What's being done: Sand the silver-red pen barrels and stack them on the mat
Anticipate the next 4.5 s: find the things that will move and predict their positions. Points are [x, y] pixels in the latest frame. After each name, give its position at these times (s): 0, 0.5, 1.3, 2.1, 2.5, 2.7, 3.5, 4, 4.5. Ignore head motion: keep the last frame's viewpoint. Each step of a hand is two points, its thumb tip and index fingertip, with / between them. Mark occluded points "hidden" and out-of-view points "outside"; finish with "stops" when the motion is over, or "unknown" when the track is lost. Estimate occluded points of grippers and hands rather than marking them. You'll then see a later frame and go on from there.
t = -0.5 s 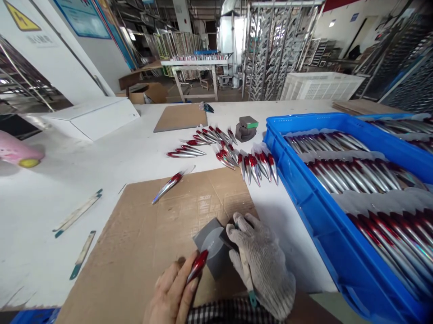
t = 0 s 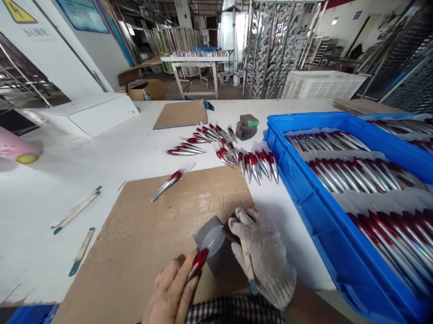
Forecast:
silver-red barrel with clear tip: [196, 266] [195, 266] [187, 259] [187, 248] [188, 248] [183, 247] [187, 243] stops
dark sanding block with green edge: [231, 233] [231, 232] [228, 260] [209, 223] [222, 228] [200, 219] [214, 229] [212, 230] [211, 222]
wooden sanding stick with green ends: [248, 265] [248, 272] [259, 311] [233, 284] [256, 294] [214, 272] [248, 274] [252, 291] [237, 278]
left hand: [189, 282]/[196, 254] [190, 282]/[197, 255] [184, 271]/[194, 246] [183, 252]/[194, 238] [183, 254]/[192, 235] [183, 251]/[192, 234] [185, 248]/[196, 239] stops
right hand: [230, 258]/[219, 238] [222, 261]/[215, 243] [225, 295]/[214, 278] [207, 245]/[207, 240] [210, 248]/[209, 238] [202, 246]/[204, 239] [212, 266]/[207, 252] [214, 257]/[203, 252] [213, 248]/[213, 242]

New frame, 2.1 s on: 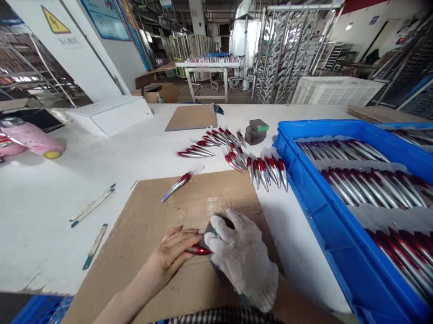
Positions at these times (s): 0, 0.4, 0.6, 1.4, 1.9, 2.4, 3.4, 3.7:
silver-red barrel with clear tip: [194, 249] [195, 249] [190, 248] [194, 245] [194, 246] [194, 247] [204, 260] [204, 264]
dark sanding block with green edge: [220, 227] [233, 233] [211, 221] [226, 232] [225, 234] [221, 225] [239, 232] [242, 242]
wooden sanding stick with green ends: [240, 293] [264, 306] [221, 277] [257, 284] [260, 302] [244, 286] [253, 280] hidden
left hand: [190, 253]/[201, 239] [190, 255]/[199, 237] [190, 252]/[199, 236] [193, 250]/[204, 241] [194, 250]/[204, 241] [191, 251]/[201, 241] [200, 275]/[206, 249] [199, 278]/[205, 251]
right hand: [215, 248]/[215, 244] [218, 252]/[217, 241] [210, 249]/[212, 241] [219, 271]/[215, 255] [221, 262]/[211, 255] [220, 252]/[221, 245] [229, 257]/[225, 239] [232, 264]/[228, 248]

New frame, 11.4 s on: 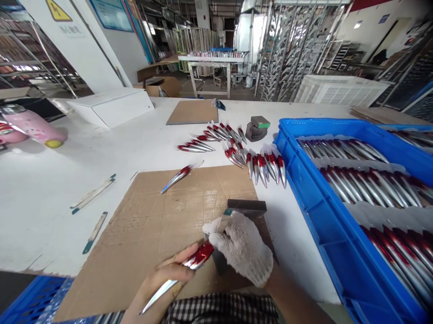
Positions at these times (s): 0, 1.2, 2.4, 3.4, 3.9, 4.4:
silver-red barrel with clear tip: [183, 273] [185, 270] hidden [183, 264] [183, 259] [183, 254]
dark sanding block with green edge: [246, 208] [246, 208] [246, 208] [225, 203] [247, 199] [239, 208]
wooden sanding stick with green ends: [218, 223] [219, 223] [260, 214] [219, 237] [237, 232] [237, 231]
right hand: [212, 230]/[207, 231] [215, 227]/[209, 225] [245, 211]/[234, 198] [219, 240]/[208, 216] [227, 225]/[217, 199] [225, 244]/[222, 213]

